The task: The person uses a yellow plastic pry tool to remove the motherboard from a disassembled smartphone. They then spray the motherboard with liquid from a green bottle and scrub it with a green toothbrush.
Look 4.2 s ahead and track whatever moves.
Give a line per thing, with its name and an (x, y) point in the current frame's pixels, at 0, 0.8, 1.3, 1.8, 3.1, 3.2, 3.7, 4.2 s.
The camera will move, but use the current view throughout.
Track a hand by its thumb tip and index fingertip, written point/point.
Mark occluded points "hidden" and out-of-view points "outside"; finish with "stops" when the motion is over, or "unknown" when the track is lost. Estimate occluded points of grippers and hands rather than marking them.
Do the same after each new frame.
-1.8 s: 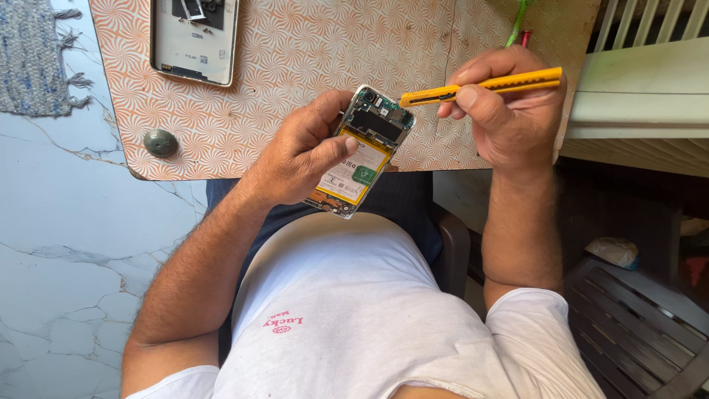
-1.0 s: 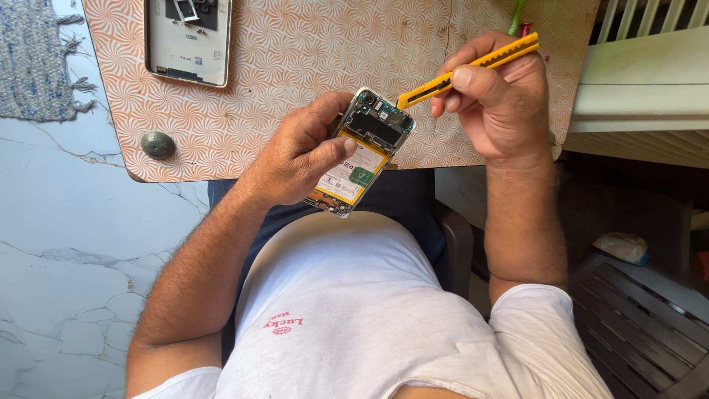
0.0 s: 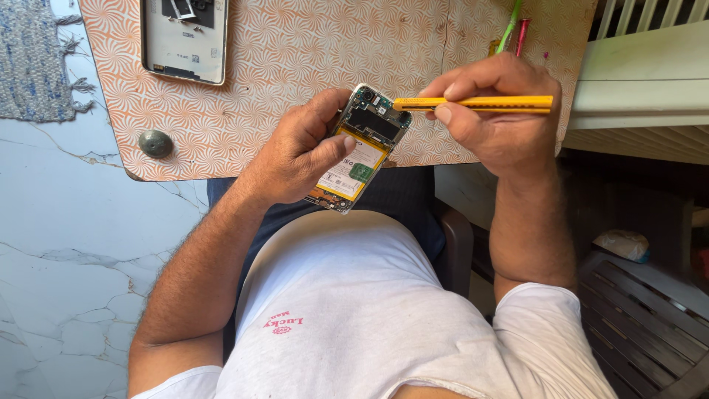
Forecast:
opened smartphone body with battery: (357, 150) (356, 150) (352, 141) (352, 103) (341, 89) stops
yellow utility knife pry tool: (473, 104) (513, 112) (514, 98) (503, 54) (446, 62) (451, 66) (431, 88) (430, 80)
phone motherboard: (376, 116) (375, 116) (370, 99) (359, 70) (348, 56) stops
left hand: (354, 140)/(362, 100) (350, 142)/(364, 102) (339, 130)/(358, 85) (347, 120)/(331, 54) (364, 119)/(356, 102) (361, 113)/(352, 96) (369, 117)/(359, 102) (367, 115)/(357, 96)
right hand: (447, 105)/(455, 96) (474, 109)/(487, 98) (481, 104)/(499, 86) (476, 55)/(487, 46) (419, 62)/(430, 57) (424, 67)/(434, 62) (402, 88)/(416, 69) (403, 79)/(413, 66)

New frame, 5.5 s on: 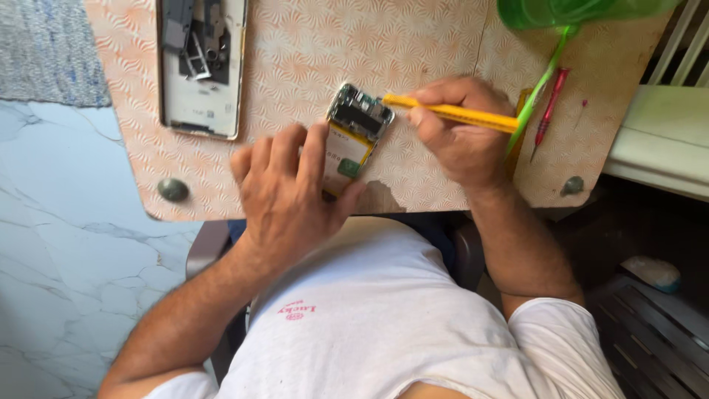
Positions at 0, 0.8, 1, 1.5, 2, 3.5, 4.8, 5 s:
yellow utility knife pry tool: (450, 112) (456, 111) (451, 111) (443, 109) (444, 91) (448, 106) (447, 85) (445, 84)
left hand: (359, 183)/(321, 120) (363, 188)/(332, 128) (362, 187)/(331, 128) (363, 186)/(331, 130) (363, 184)/(331, 127) (361, 184)/(330, 127) (362, 184)/(329, 126) (364, 185)/(325, 123)
right hand: (418, 109)/(428, 99) (419, 109)/(430, 101) (413, 108)/(425, 100) (403, 106)/(417, 96) (410, 98)/(417, 83) (411, 106)/(421, 93) (414, 93)/(420, 78) (411, 93)/(417, 81)

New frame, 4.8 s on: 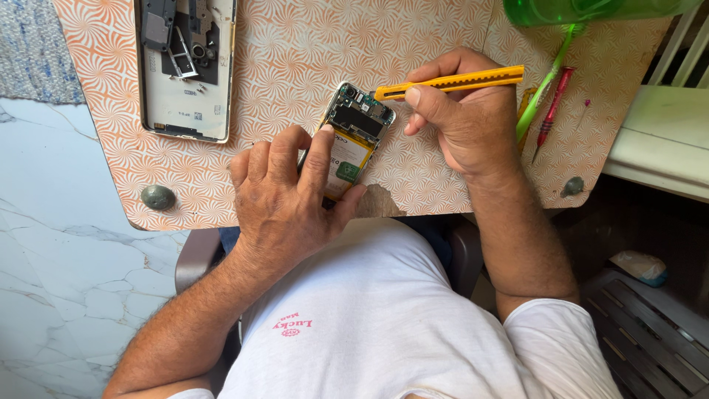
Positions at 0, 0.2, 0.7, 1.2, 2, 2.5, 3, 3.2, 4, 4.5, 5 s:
yellow utility knife pry tool: (449, 84) (447, 83) (443, 83) (439, 83) (441, 80) (450, 78) (449, 166) (445, 169) (427, 176) (423, 170) (419, 172)
left hand: (360, 187)/(326, 128) (362, 188)/(322, 125) (361, 170)/(333, 91) (358, 167)/(331, 94) (359, 163)/(328, 102) (352, 163)/(328, 104) (358, 164)/(329, 105) (361, 164)/(331, 105) (362, 166)/(335, 105) stops
right hand: (414, 93)/(420, 77) (411, 93)/(418, 79) (406, 95)/(412, 79) (401, 93)/(409, 78) (403, 91)/(407, 77) (414, 87)/(418, 70) (415, 158)/(428, 151) (410, 161)/(427, 152) (403, 189)/(378, 142) (398, 188)/(375, 137) (401, 192)/(366, 138)

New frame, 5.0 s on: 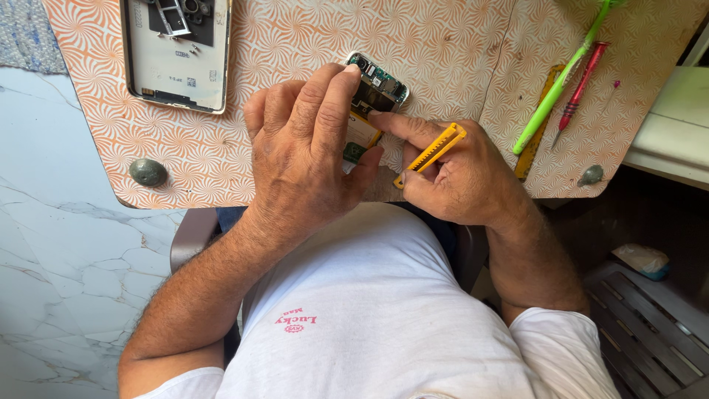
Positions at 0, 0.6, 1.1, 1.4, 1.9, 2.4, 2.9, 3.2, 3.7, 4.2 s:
yellow utility knife pry tool: (431, 154) (473, 146) (489, 130) (510, 122) (461, 78) (428, 95) (417, 68) (410, 56) (414, 49) (427, 55)
right hand: (410, 176)/(375, 115) (435, 168)/(421, 132) (454, 127)/(464, 113) (479, 118)/(468, 117) (435, 95)/(418, 72) (394, 116)/(394, 69) (390, 93)/(385, 55) (383, 88)/(377, 57) (381, 93)/(380, 63) (390, 95)/(394, 70)

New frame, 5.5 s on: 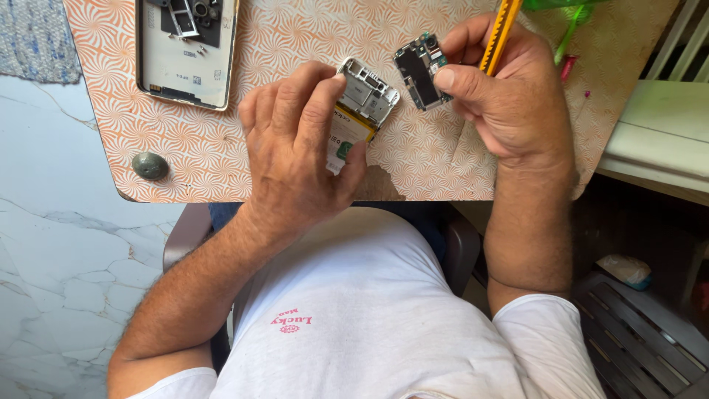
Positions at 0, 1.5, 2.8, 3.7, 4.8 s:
opened smartphone body with battery: (351, 119) (353, 163) stops
yellow utility knife pry tool: (500, 33) (471, 111) (445, 113) stops
phone motherboard: (423, 72) (297, 116) (257, 106) (350, 150) (378, 159)
left hand: (357, 140)/(336, 79) (241, 140)/(311, 109) (205, 135)/(265, 111) (284, 155)/(367, 141) (324, 156)/(385, 148)
right hand: (442, 77)/(447, 44) (479, 91)/(443, 103) outside (379, 217)/(433, 131) (377, 181)/(427, 125)

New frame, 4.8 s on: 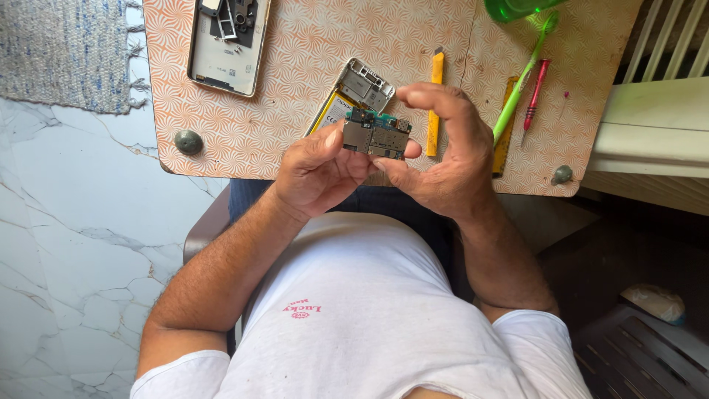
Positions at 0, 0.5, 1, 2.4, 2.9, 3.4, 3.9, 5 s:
opened smartphone body with battery: (345, 110) (345, 110) (350, 112) (363, 117) (355, 116) (347, 119) (347, 128) (350, 121)
yellow utility knife pry tool: (434, 103) (434, 103) (434, 103) (434, 103) (434, 103) (434, 103) (434, 103) (536, 146)
phone motherboard: (377, 134) (374, 124) (388, 28) stops
left hand: (331, 133)/(384, 131) (327, 125)/(383, 123) (358, 151)/(317, 80) (356, 121)/(355, 83) (366, 106)/(356, 90) (362, 113)/(357, 95) (365, 116)/(370, 97) (367, 114)/(368, 95)
right hand: (377, 156)/(415, 98) (382, 147)/(409, 106) (402, 61)/(421, 20) (379, 141)/(381, 110) (386, 137)/(406, 94) (393, 120)/(412, 79) (395, 126)/(408, 80) (511, 185)/(507, 117)

